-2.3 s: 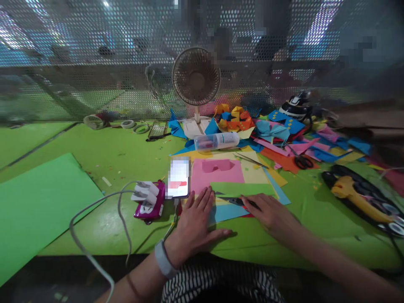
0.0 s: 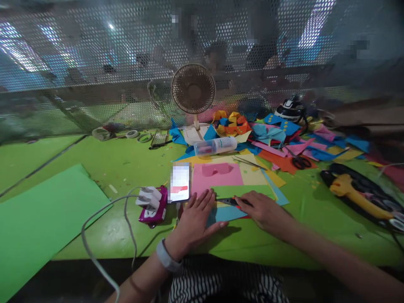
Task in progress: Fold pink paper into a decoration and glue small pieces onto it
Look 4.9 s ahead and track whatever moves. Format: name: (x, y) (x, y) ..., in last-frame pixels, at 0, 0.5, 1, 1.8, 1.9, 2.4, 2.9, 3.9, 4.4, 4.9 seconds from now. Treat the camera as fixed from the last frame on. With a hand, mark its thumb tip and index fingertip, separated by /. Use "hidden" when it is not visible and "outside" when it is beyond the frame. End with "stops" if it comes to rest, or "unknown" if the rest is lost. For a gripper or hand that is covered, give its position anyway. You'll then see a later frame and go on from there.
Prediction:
long knife with red and black handle: (237, 202) (237, 203) (278, 186) (289, 187) stops
thin green paper strip: (229, 205) (229, 205) (229, 205) (227, 202) (226, 203) (233, 199) (222, 209) (221, 199) (218, 200) (213, 199)
black-handled scissors: (297, 160) (297, 160) (297, 160) (297, 160) (297, 160) (297, 160) (297, 160) (297, 160) (294, 155) (316, 161)
right hand: (247, 208)/(234, 200) (246, 208)/(235, 202) (286, 195)/(279, 186) (246, 205)/(244, 203) (248, 201)/(248, 202) (242, 196)/(244, 199) (244, 181)/(245, 185) (271, 168)/(269, 170) (295, 160)/(301, 161) (313, 156)/(315, 162)

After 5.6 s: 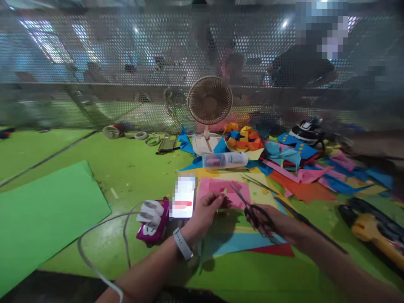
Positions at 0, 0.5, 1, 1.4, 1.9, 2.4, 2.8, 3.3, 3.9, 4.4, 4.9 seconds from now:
thin green paper strip: (213, 217) (216, 211) (222, 198) (225, 199) (227, 202) (226, 199) stops
black-handled scissors: (250, 209) (249, 213) (248, 216) (247, 218) (248, 222) (249, 218) (250, 219) (250, 217) stops
left hand: (226, 195)/(226, 200) (226, 197)/(227, 199) (226, 198)/(227, 200) (228, 200)/(229, 203) (230, 203)/(230, 204) (229, 200)/(228, 201) (229, 200)/(227, 201) (229, 201)/(227, 201) (230, 200)/(230, 201) (229, 200)/(230, 201) (227, 199)/(228, 202)
right hand: (252, 209)/(250, 219) (247, 217)/(252, 226) (247, 224)/(253, 230) (248, 231)/(254, 232) (250, 238)/(255, 237) (248, 223)/(257, 229) (249, 233)/(256, 229) (249, 231)/(257, 228) (248, 228)/(257, 226) (247, 229)/(256, 226) (247, 224)/(256, 224)

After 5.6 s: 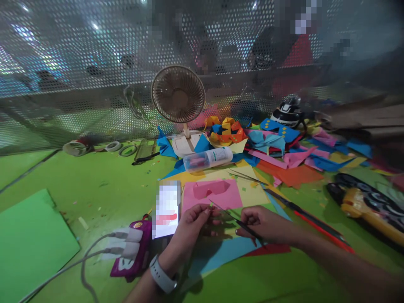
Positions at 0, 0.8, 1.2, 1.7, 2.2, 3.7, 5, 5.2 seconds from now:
thin green paper strip: (211, 207) (210, 208) (210, 206) (211, 208) (211, 208) (211, 209) (217, 217) (225, 240)
black-handled scissors: (240, 222) (242, 220) (242, 223) (242, 226) (243, 224) (242, 225) (240, 212) (227, 214)
left hand: (214, 209)/(216, 212) (212, 209)/(213, 210) (212, 209)/(214, 207) (213, 210)/(216, 208) (213, 210)/(216, 208) (214, 210)/(217, 212) (216, 219)/(221, 222) (220, 243)/(232, 238)
right hand: (238, 240)/(247, 232) (241, 237)/(250, 231) (241, 242)/(251, 235) (242, 245)/(251, 237) (244, 243)/(253, 235) (239, 241)/(251, 234) (238, 222)/(248, 224) (225, 223)/(237, 223)

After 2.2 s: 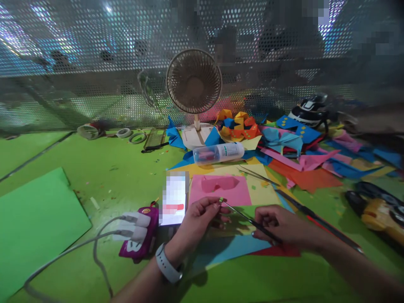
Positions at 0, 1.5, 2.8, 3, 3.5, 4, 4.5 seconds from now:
thin green paper strip: (220, 201) (219, 202) (226, 211) (237, 235) (239, 251) (241, 251) (242, 249)
black-handled scissors: (252, 221) (251, 222) (249, 208) (236, 210) (205, 203) (202, 206) (232, 207)
left hand: (222, 204)/(224, 203) (223, 204)/(225, 206) (226, 213)/(230, 217) (232, 238)/(243, 234) (233, 258)/(245, 253) (236, 260)/(245, 256) (237, 250)/(243, 245)
right hand: (252, 240)/(261, 233) (247, 238)/(259, 232) (246, 218)/(256, 221) (233, 218)/(245, 219) (201, 212)/(214, 207) (198, 213)/(212, 208) (228, 214)/(240, 215)

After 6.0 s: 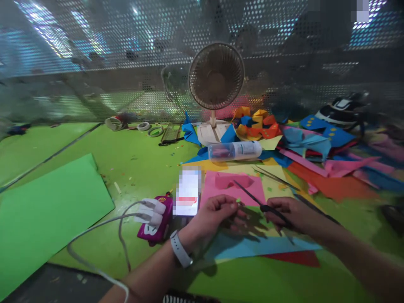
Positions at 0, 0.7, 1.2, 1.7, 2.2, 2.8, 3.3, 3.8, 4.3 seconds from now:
thin green paper strip: (238, 201) (234, 193) stops
black-handled scissors: (263, 207) (267, 216) (266, 217) (269, 218) (266, 216) (265, 214) (265, 216) stops
left hand: (240, 205)/(240, 208) (236, 198)/(237, 194) (236, 197)/(237, 196) (237, 197)/(236, 195) (235, 197)/(235, 195) (235, 199)/(237, 198) (237, 201)/(242, 202) (235, 198)/(236, 194) (237, 199)/(237, 198)
right hand: (262, 215)/(270, 220) (267, 231)/(275, 229) (263, 234)/(274, 228) (265, 232)/(275, 226) (264, 229)/(274, 225) (264, 227)/(276, 226) (262, 229)/(276, 229) (265, 229)/(277, 228) (267, 232)/(277, 228)

